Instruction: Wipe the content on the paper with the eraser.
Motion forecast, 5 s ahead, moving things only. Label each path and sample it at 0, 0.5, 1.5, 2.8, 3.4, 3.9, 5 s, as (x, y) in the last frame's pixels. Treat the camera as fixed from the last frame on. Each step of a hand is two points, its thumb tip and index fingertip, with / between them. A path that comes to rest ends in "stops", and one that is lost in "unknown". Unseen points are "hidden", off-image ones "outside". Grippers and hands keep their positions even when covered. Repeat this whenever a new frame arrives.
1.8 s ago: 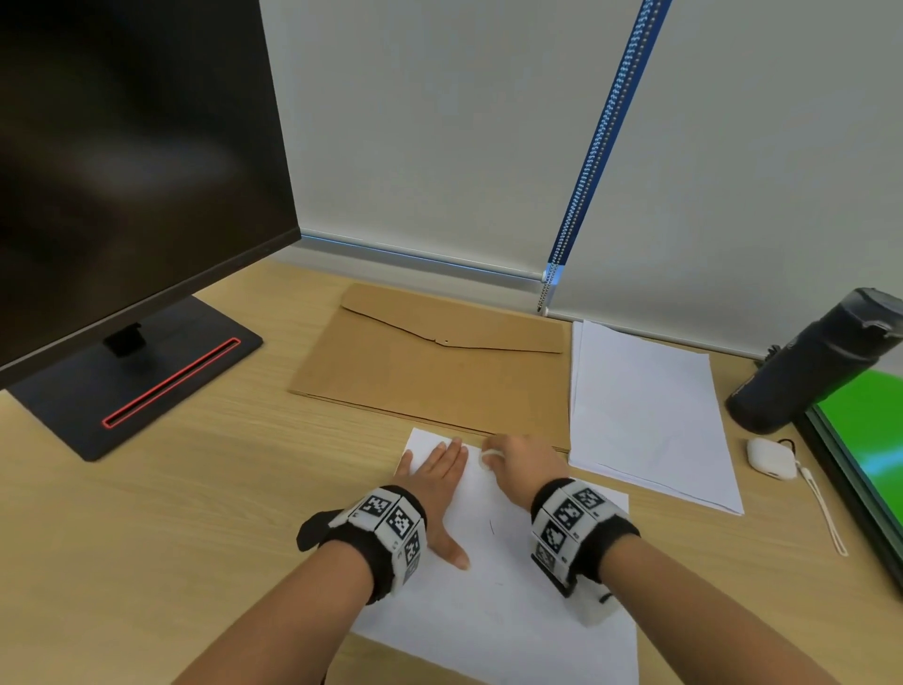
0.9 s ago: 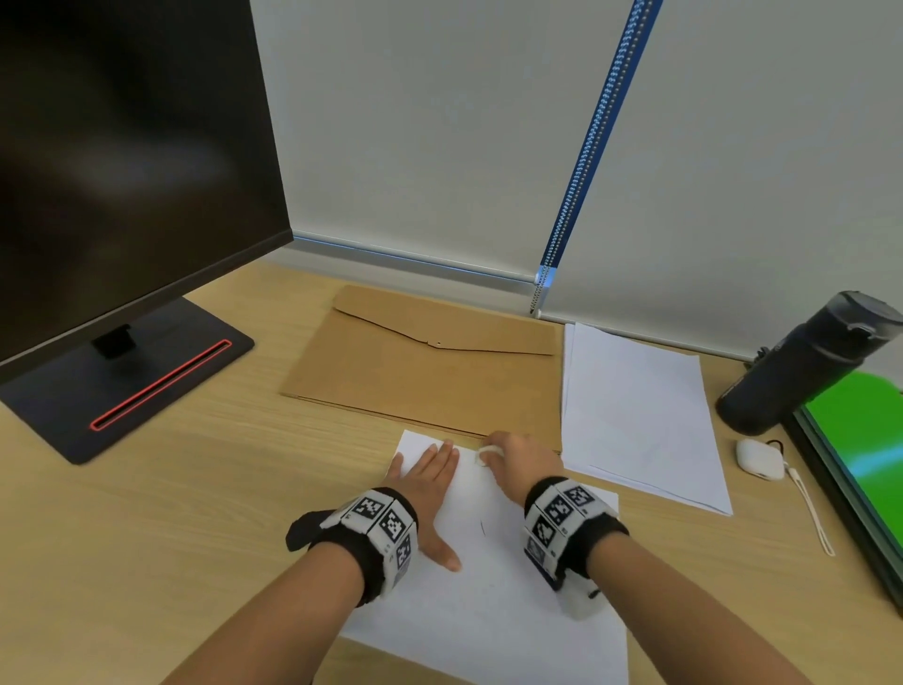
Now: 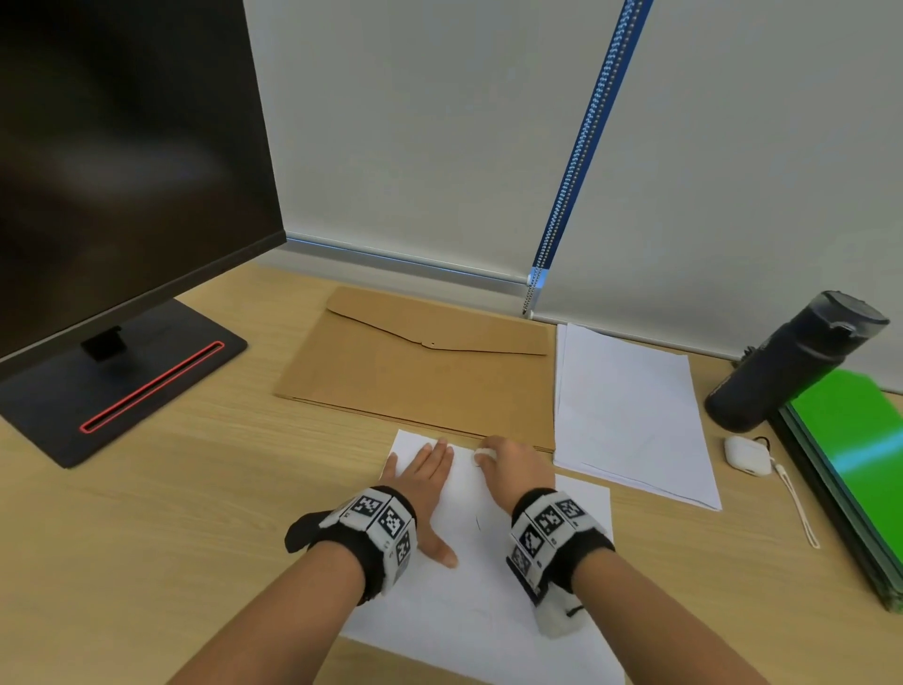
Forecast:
white eraser: (485, 453) (486, 464) (525, 451) (603, 486) (493, 492) (484, 504) (477, 525)
left hand: (453, 563)/(448, 447) (454, 563)/(449, 446) (433, 541)/(414, 438) (433, 543)/(430, 446) (431, 558)/(429, 445) (446, 572)/(456, 456) (443, 573)/(457, 456)
right hand: (480, 448)/(479, 449) (479, 461)/(476, 454) (525, 459)/(506, 460) (604, 493)/(581, 495) (499, 491)/(490, 475) (479, 500)/(476, 490) (477, 508)/(471, 516)

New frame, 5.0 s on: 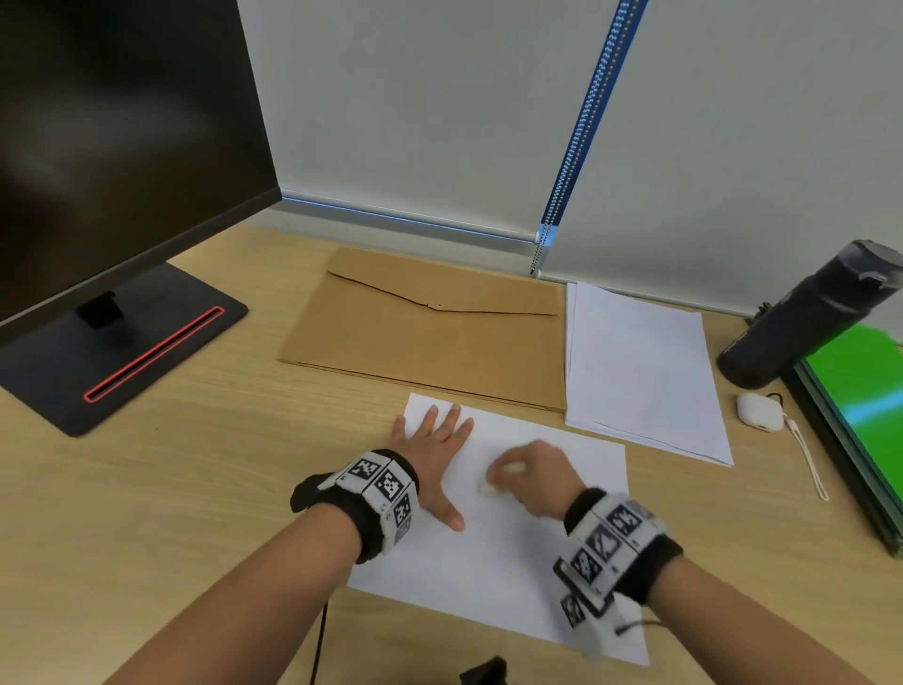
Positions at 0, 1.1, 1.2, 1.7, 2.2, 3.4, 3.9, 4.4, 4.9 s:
white eraser: (491, 484) (487, 538) (488, 517) (492, 485) (483, 502) (470, 503) (475, 521) (475, 476) (460, 454)
left hand: (458, 530)/(468, 418) (453, 538)/(466, 419) (454, 538)/(467, 418) (455, 536)/(467, 417) (457, 537)/(467, 417) (458, 529)/(465, 418) (436, 532)/(452, 418) (438, 532)/(443, 411) (438, 530)/(444, 410)
right hand: (491, 469)/(485, 476) (477, 534)/(474, 530) (482, 498)/(483, 501) (493, 471)/(495, 478) (474, 495)/(472, 495) (467, 485)/(465, 495) (471, 526)/(466, 521) (464, 486)/(461, 482) (462, 440)/(457, 450)

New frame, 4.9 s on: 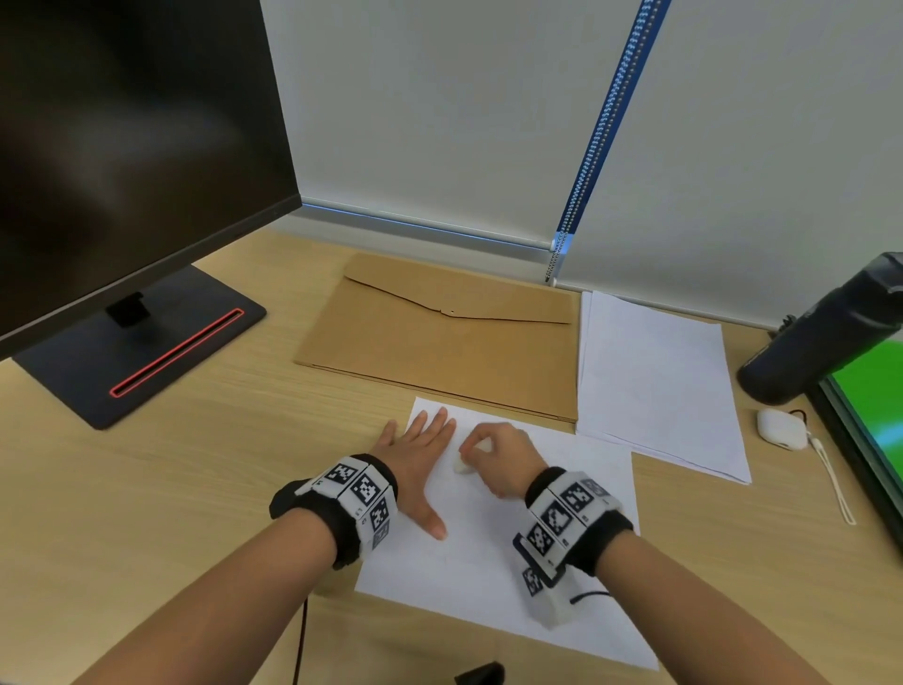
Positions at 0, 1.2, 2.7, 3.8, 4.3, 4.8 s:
white eraser: (467, 460) (453, 484) (452, 483) (453, 448) (447, 449) (456, 421)
left hand: (443, 536)/(454, 416) (442, 537)/(452, 417) (442, 536)/(453, 417) (431, 510)/(439, 403) stops
right hand: (470, 447)/(464, 457) (455, 463)/(452, 469) (443, 481)/(445, 471) (446, 443)/(439, 439) (448, 439)/(439, 434) (456, 416)/(449, 418)

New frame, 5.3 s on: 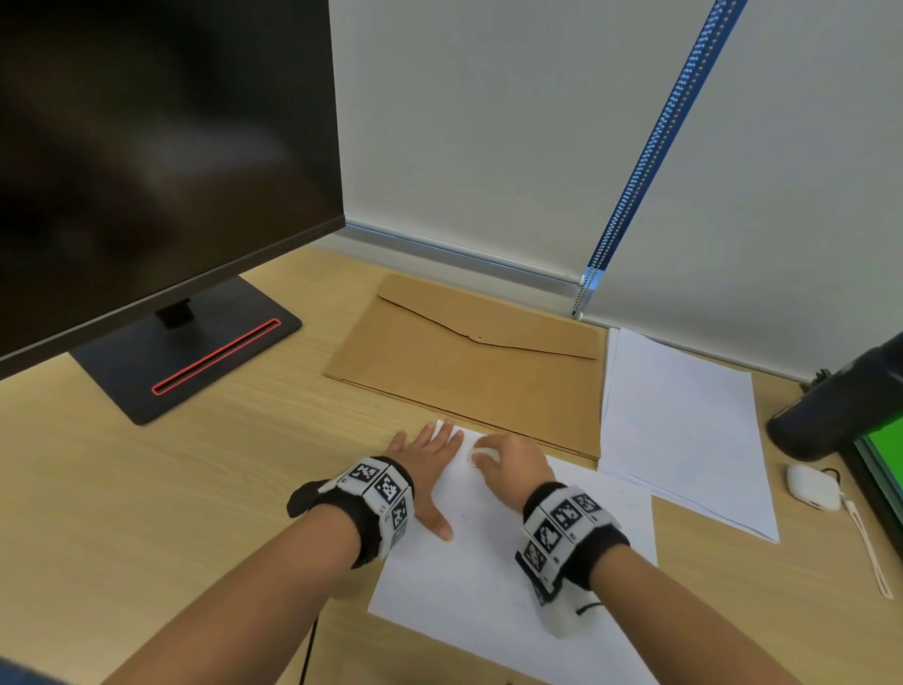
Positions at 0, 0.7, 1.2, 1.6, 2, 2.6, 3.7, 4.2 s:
white eraser: (484, 455) (473, 438) (472, 429) (487, 453) (492, 477) (500, 439) (492, 440) (492, 451)
left hand: (446, 537)/(460, 428) (447, 536)/(458, 427) (444, 539)/(458, 429) (443, 540)/(459, 429) (442, 539)/(456, 426) (445, 538)/(484, 452) (442, 539)/(498, 472) (443, 538)/(499, 474)
right hand: (478, 451)/(472, 446) (469, 435)/(466, 429) (473, 425)/(465, 418) (493, 446)/(477, 445) (493, 471)/(479, 471) (496, 434)/(495, 425) (493, 436)/(483, 431) (491, 446)/(483, 440)

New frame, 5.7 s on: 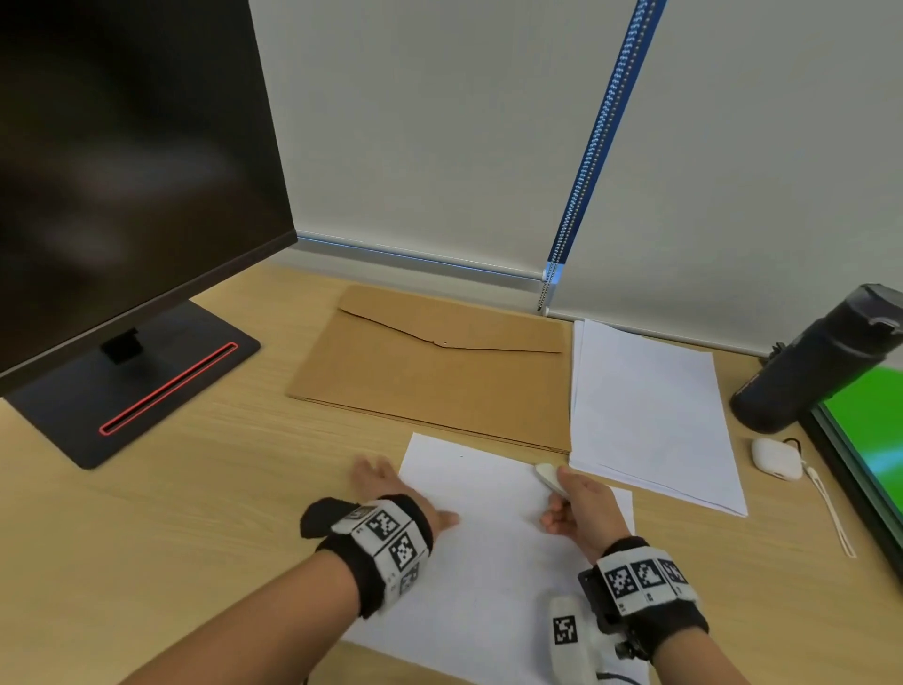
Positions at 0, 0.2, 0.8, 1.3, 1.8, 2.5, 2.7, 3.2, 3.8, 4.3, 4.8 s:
white eraser: (550, 476) (548, 476) (548, 477) (547, 478) (547, 478) (545, 477) (522, 485) (469, 480) (433, 529) (443, 510) (446, 570)
left hand: (454, 514)/(392, 458) (499, 517)/(468, 449) (498, 539)/(481, 471) (429, 495)/(372, 436) (434, 536)/(376, 464) (416, 535)/(412, 442) (414, 585)/(436, 471) (412, 598)/(435, 468) stops
right hand: (559, 468)/(548, 482) (557, 467)/(546, 481) (556, 467)/(544, 480) (555, 466)/(544, 478) (554, 467)/(545, 483) (554, 467)/(543, 481) (522, 476)/(520, 485) (462, 475)/(459, 468) (433, 518)/(428, 508) (439, 504)/(432, 495) (442, 563)/(429, 555)

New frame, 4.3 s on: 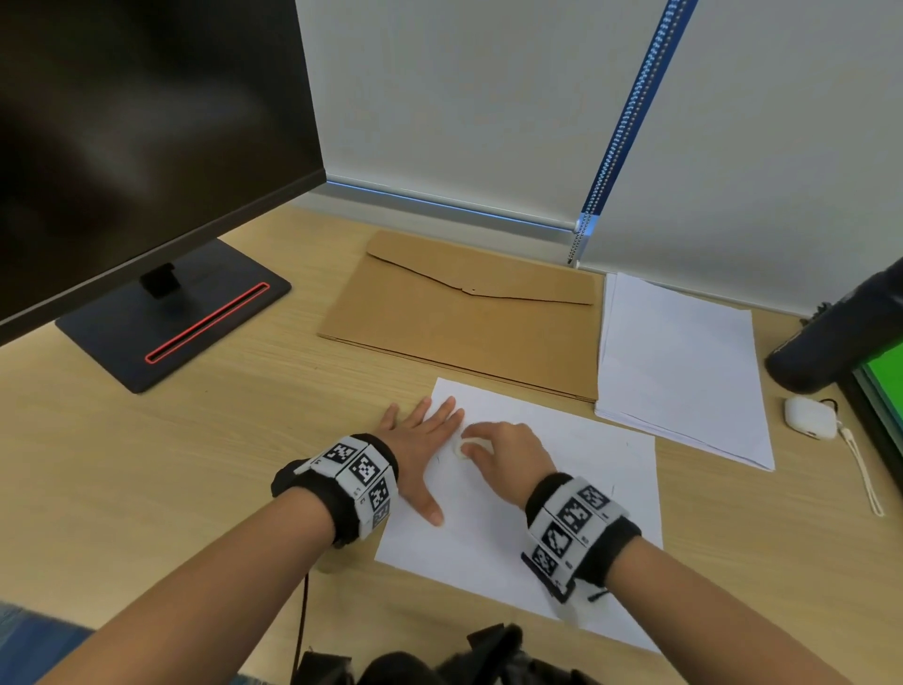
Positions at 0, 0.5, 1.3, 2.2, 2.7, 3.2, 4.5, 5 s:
white eraser: (468, 448) (471, 501) (474, 500) (480, 490) (480, 506) (454, 463) (485, 496) (488, 522)
left hand: (438, 525)/(461, 409) (434, 527)/(460, 410) (431, 527)/(459, 410) (432, 526)/(459, 409) (433, 526)/(458, 409) (435, 523)/(459, 408) (453, 560)/(480, 440) (453, 559)/(480, 440)
right hand: (465, 441)/(458, 434) (467, 494)/(454, 487) (472, 483)/(462, 480) (474, 478)/(468, 474) (475, 486)/(468, 491) (458, 451)/(448, 454) (470, 496)/(470, 486) (465, 527)/(470, 515)

